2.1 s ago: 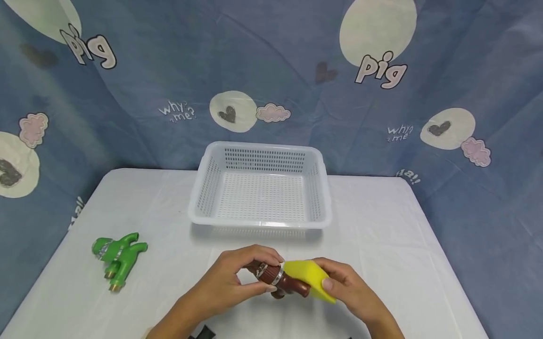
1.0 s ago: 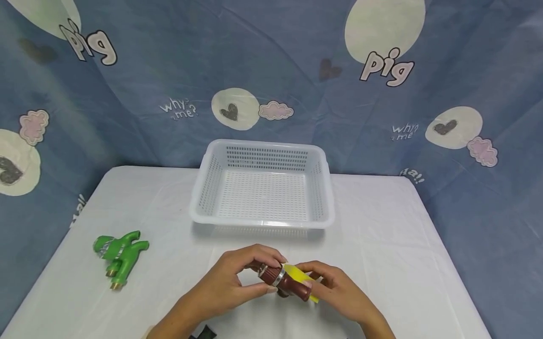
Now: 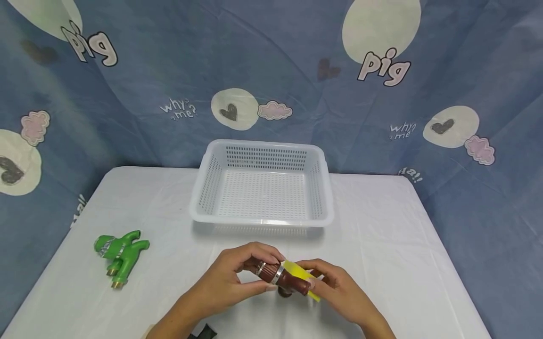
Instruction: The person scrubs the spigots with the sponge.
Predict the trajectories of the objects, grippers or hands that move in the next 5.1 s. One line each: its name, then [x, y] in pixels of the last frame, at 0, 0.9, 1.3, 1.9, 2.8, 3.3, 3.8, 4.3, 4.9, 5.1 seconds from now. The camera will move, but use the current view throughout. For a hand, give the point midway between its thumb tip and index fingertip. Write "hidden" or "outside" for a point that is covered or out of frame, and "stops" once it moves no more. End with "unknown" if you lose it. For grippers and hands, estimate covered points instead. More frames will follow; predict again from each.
brown spigot: [286, 279] [286, 278] [288, 284] [287, 284] [277, 253] [277, 252] [271, 242] [268, 237] stops
yellow sponge: [301, 276] [305, 267] [297, 278] [302, 281] [298, 278] [311, 262] [296, 280] [293, 271] [299, 275] [294, 282]
left hand: [267, 273] [267, 272] [269, 275] [268, 274] [256, 250] [255, 248] [249, 241] [247, 238] [243, 236] [241, 236]
right hand: [295, 268] [298, 261] [288, 274] [290, 276] [289, 272] [302, 259] [288, 276] [286, 270] [291, 274] [286, 278]

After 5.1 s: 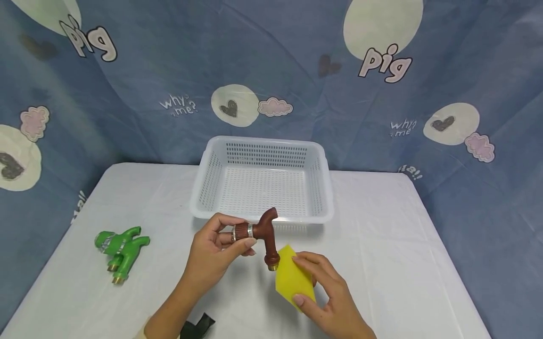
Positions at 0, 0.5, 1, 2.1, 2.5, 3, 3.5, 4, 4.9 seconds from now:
brown spigot: [265, 233] [262, 227] [266, 230] [270, 245] stops
yellow sponge: [294, 279] [295, 268] [299, 259] [293, 250] [302, 250] [290, 270] [297, 269] [299, 262] [274, 284]
left hand: [241, 233] [239, 229] [244, 231] [253, 246] stops
right hand: [286, 275] [288, 267] [290, 258] [285, 256] [299, 248] [283, 264] [293, 264] [292, 264] [267, 289]

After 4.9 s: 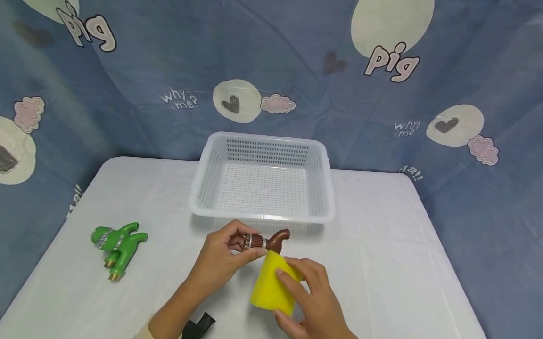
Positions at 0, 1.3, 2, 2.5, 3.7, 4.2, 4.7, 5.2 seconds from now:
brown spigot: [272, 244] [309, 196] [304, 198] stops
yellow sponge: [275, 284] [290, 289] [291, 292] [295, 293] [302, 283] [306, 283] [294, 281] [272, 279]
green spigot: [127, 247] [127, 247] [127, 247] [127, 247] [127, 247] [133, 245] [187, 246] [250, 265]
left hand: [254, 242] [294, 190] [284, 198] [285, 197] [123, 238] [118, 245] [176, 247] [245, 268]
right hand: [268, 289] [285, 289] [285, 294] [289, 294] [296, 283] [300, 284] [290, 282] [265, 286]

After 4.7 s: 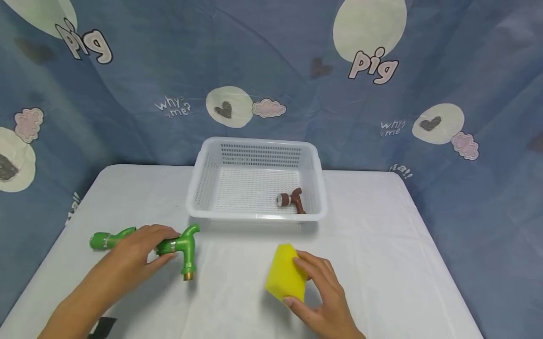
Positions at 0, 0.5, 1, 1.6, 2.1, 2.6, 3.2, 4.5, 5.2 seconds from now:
yellow sponge: [286, 275] [263, 273] [295, 251] [288, 254] [275, 273] [304, 248] [294, 269] [290, 263] [309, 249]
green spigot: [183, 246] [242, 262] [262, 266] [265, 264] [256, 258] [267, 261] [267, 258] [268, 253] [273, 259]
left hand: [173, 247] [239, 265] [248, 265] [253, 265] [252, 263] [252, 264] [249, 256] [254, 250] [260, 257]
right hand: [282, 277] [257, 280] [285, 257] [280, 257] [268, 276] [293, 251] [287, 272] [283, 270] [301, 250]

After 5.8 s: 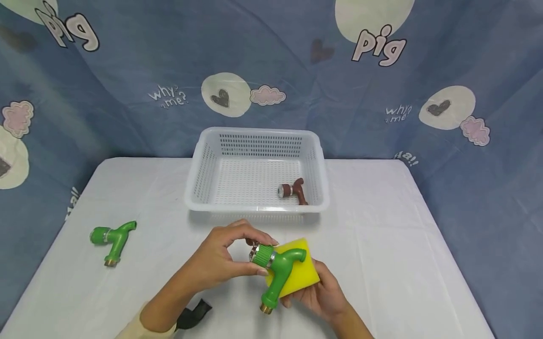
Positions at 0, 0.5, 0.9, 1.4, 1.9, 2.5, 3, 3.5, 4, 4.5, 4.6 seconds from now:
yellow sponge: [298, 269] [289, 276] [292, 277] [277, 250] [298, 258] [283, 256] [292, 254] [293, 255] [276, 261] [313, 253] [308, 254]
green spigot: [281, 265] [281, 256] [272, 237] [266, 226] [270, 240] [263, 251] [272, 246] [275, 243] [276, 232] [277, 243] [277, 244]
left hand: [261, 257] [259, 248] [248, 230] [257, 244] [252, 244] [255, 254] [257, 249] stops
right hand: [285, 260] [279, 258] [284, 272] [273, 256] [289, 261] [274, 260] [283, 260] [286, 260] [271, 268] [304, 258] [299, 260]

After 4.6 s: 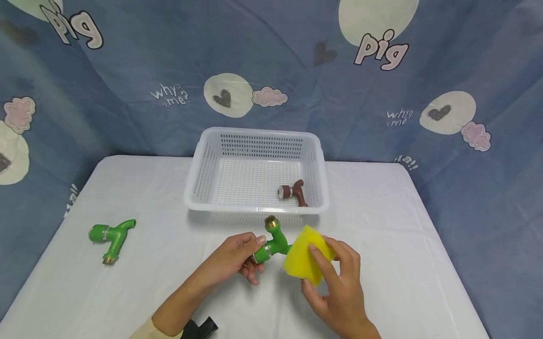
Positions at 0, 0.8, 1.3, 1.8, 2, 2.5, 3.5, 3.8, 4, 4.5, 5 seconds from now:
yellow sponge: [307, 255] [314, 249] [300, 252] [296, 255] [293, 257] [321, 252] [310, 261] [294, 261] [300, 255] [304, 253] [306, 251]
green spigot: [277, 245] [280, 253] [277, 256] [273, 252] [271, 255] [279, 254] [282, 255] [270, 252] [277, 251] [279, 249] [275, 247]
right hand: [298, 261] [306, 253] [292, 257] [287, 259] [277, 264] [302, 254] [291, 260] [278, 263] [284, 258] [289, 256] [289, 256]

